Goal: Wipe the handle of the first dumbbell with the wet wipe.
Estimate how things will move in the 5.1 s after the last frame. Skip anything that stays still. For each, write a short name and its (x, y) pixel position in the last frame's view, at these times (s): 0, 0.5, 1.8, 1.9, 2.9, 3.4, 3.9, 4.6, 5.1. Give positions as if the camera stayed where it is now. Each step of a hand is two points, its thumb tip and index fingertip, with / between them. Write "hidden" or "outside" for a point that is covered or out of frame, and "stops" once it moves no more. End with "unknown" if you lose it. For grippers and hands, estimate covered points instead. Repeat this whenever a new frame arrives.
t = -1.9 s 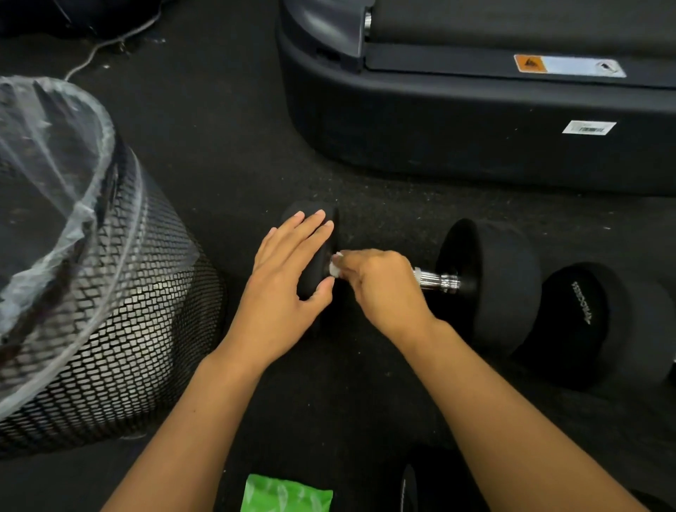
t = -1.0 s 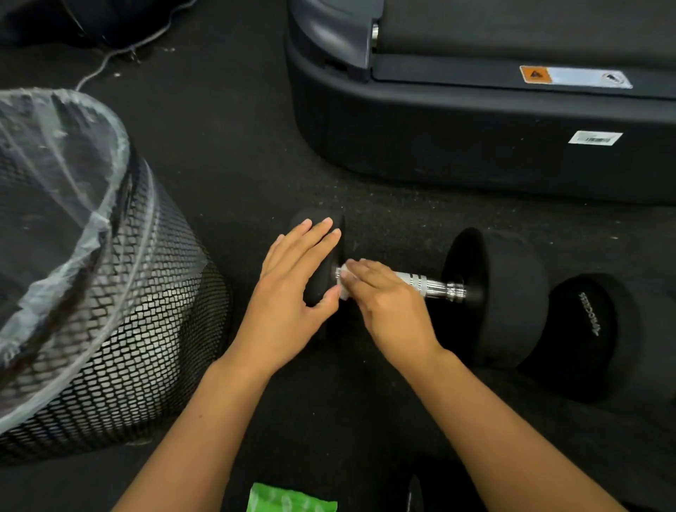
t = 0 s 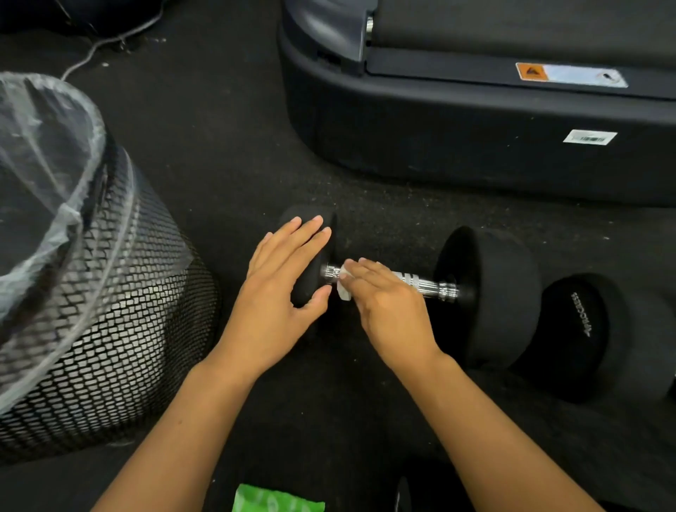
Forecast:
white wet wipe: (344, 284) (333, 278) (340, 280) (339, 268) (347, 281) (352, 289) (402, 286) (408, 287) (429, 286)
left hand: (328, 286)/(326, 226) (328, 284)/(326, 223) (330, 284)/(327, 223) (328, 285)/(325, 223) (330, 285)/(328, 223) (329, 285)/(326, 223) (390, 295)/(396, 258) (378, 310)/(411, 273) (416, 285)/(436, 259)
right hand: (359, 302)/(346, 271) (346, 294)/(337, 271) (356, 292)/(340, 271) (351, 271)/(338, 260) (363, 296)/(348, 281) (370, 308)/(350, 276) (398, 302)/(422, 264) (461, 269)/(491, 222) (466, 268)/(490, 225)

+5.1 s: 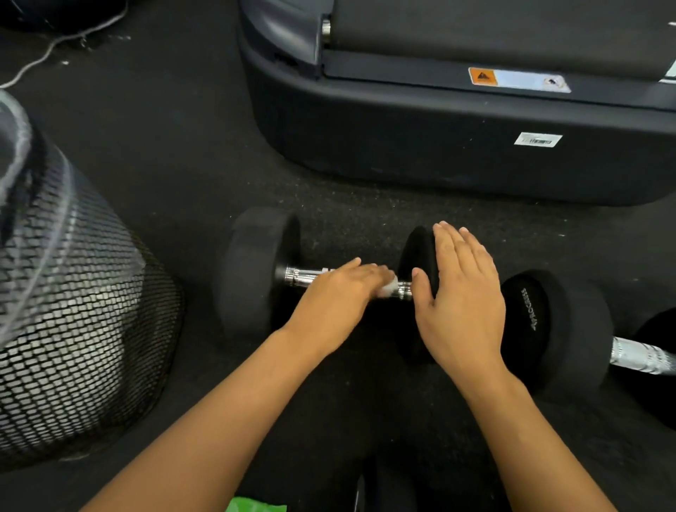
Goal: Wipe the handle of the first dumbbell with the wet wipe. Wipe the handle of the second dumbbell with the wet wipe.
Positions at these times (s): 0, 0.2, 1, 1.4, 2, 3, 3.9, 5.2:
white wet wipe: (388, 286) (399, 282) (402, 295) (404, 286) (404, 283) (395, 297) (388, 278) outside
left hand: (375, 285)/(394, 259) (388, 279)/(403, 269) (387, 302)/(399, 286) (384, 289)/(397, 273) (391, 288)/(401, 278) (375, 301)/(392, 289) (376, 290)/(387, 266) outside/(422, 503)
right hand: (420, 268)/(442, 226) (421, 265)/(442, 226) (423, 267)/(441, 227) (423, 266)/(439, 230) (424, 265)/(438, 228) (422, 267)/(437, 229) (421, 264)/(438, 227) outside

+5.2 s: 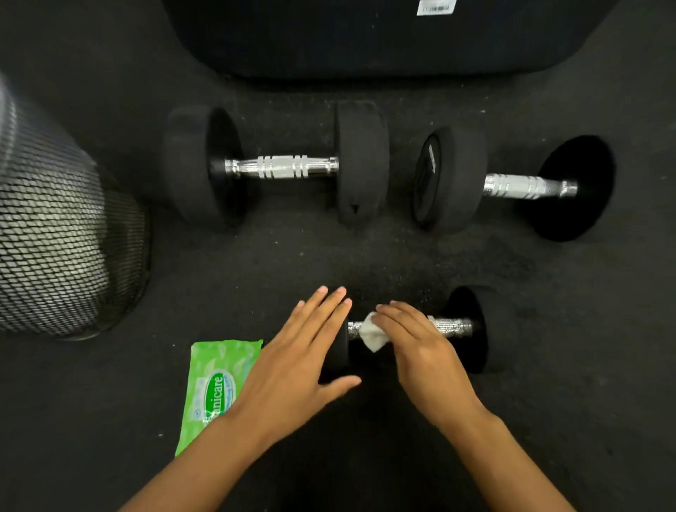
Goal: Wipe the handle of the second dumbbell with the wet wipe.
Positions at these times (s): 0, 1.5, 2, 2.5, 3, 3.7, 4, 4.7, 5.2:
white wet wipe: (373, 331) (357, 323) (358, 320) (363, 335) (359, 336) (358, 330) (359, 325) (373, 325) (370, 340)
right hand: (394, 350)/(374, 316) (362, 319)/(359, 325) (358, 306)/(359, 318) (377, 337)/(366, 315) (369, 338)/(363, 317) (371, 330)/(361, 309) (375, 324)/(360, 325) (378, 316)/(368, 320) (389, 345)/(370, 321)

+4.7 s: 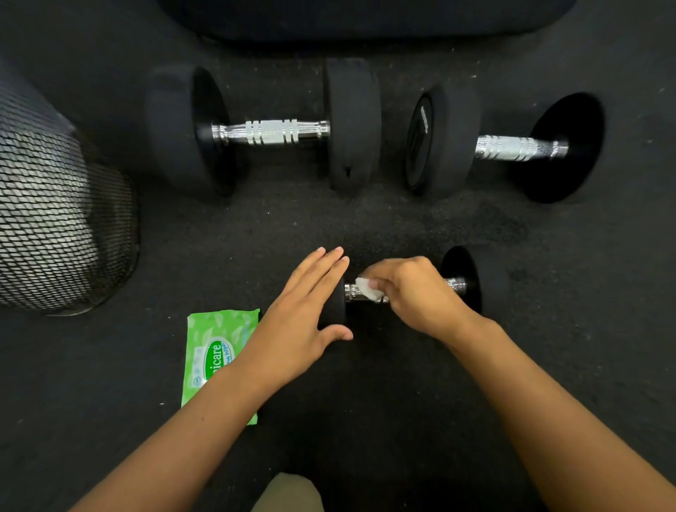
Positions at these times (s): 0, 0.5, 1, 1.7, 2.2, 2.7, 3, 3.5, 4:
white wet wipe: (369, 288) (366, 302) (365, 299) (364, 289) (360, 290) (371, 290) (373, 294) (382, 305) (392, 293)
left hand: (352, 329)/(348, 252) (352, 332)/(347, 253) (350, 331)/(345, 254) (351, 330)/(346, 251) (353, 332)/(349, 253) (353, 333)/(348, 253) (354, 333)/(348, 253) (387, 329)/(368, 253) (367, 312)/(384, 289)
right hand: (374, 279)/(364, 284) (385, 306)/(365, 284) (379, 302)/(365, 279) (369, 290)/(363, 273) (365, 286)/(358, 286) (375, 287)/(367, 287) (390, 302)/(372, 280) (395, 309)/(381, 286) (470, 280)/(475, 247)

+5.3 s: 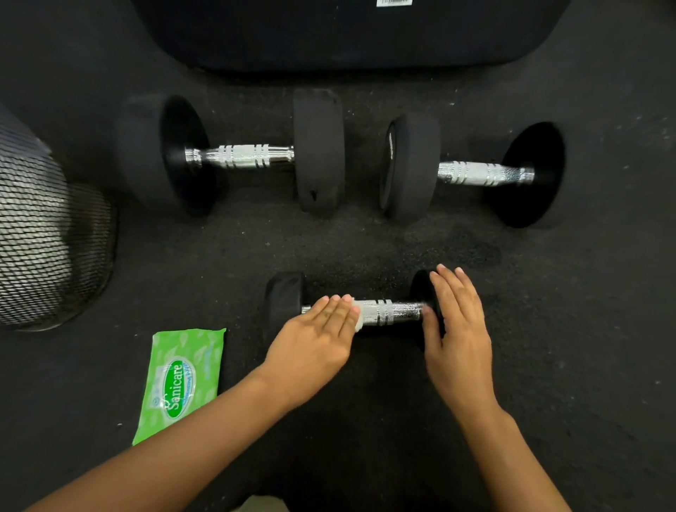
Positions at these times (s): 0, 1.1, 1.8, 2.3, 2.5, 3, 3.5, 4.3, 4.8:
white wet wipe: (356, 316) (381, 307) (382, 300) (394, 314) (378, 318) (381, 303) (380, 302) (417, 303) (418, 311)
left hand: (334, 329)/(348, 308) (365, 315)/(379, 288) (363, 300)/(375, 287) (371, 325)/(387, 305) (354, 330)/(373, 311) (372, 296)/(372, 309) (366, 298)/(376, 284) (412, 298)/(411, 303) (398, 317)/(414, 300)

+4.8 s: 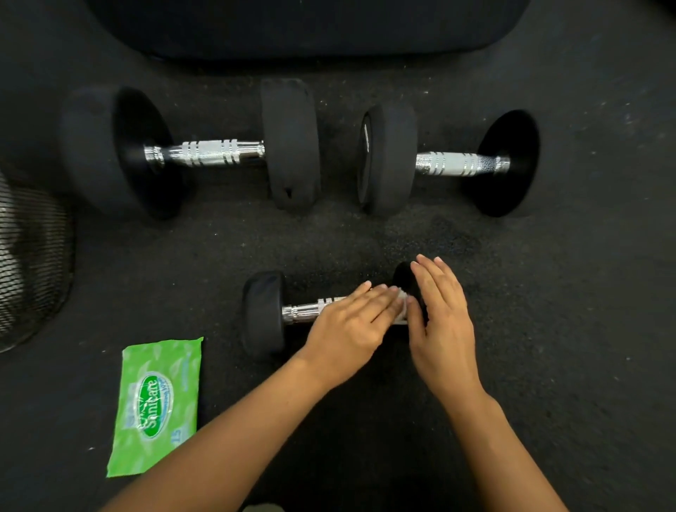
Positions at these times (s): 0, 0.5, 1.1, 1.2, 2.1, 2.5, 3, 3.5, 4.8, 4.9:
white wet wipe: (401, 307) (400, 297) (401, 307) (402, 306) (402, 314) (399, 299) (403, 296) (395, 313) (386, 293) (387, 299)
left hand: (382, 315)/(397, 296) (397, 289)/(386, 298) (381, 312)/(395, 293) (389, 310)/(399, 293) (382, 311)/(395, 294) (394, 289)/(391, 296) (402, 297)/(393, 304) (379, 314)/(392, 293) (385, 285)/(380, 286) (382, 303)/(381, 289)

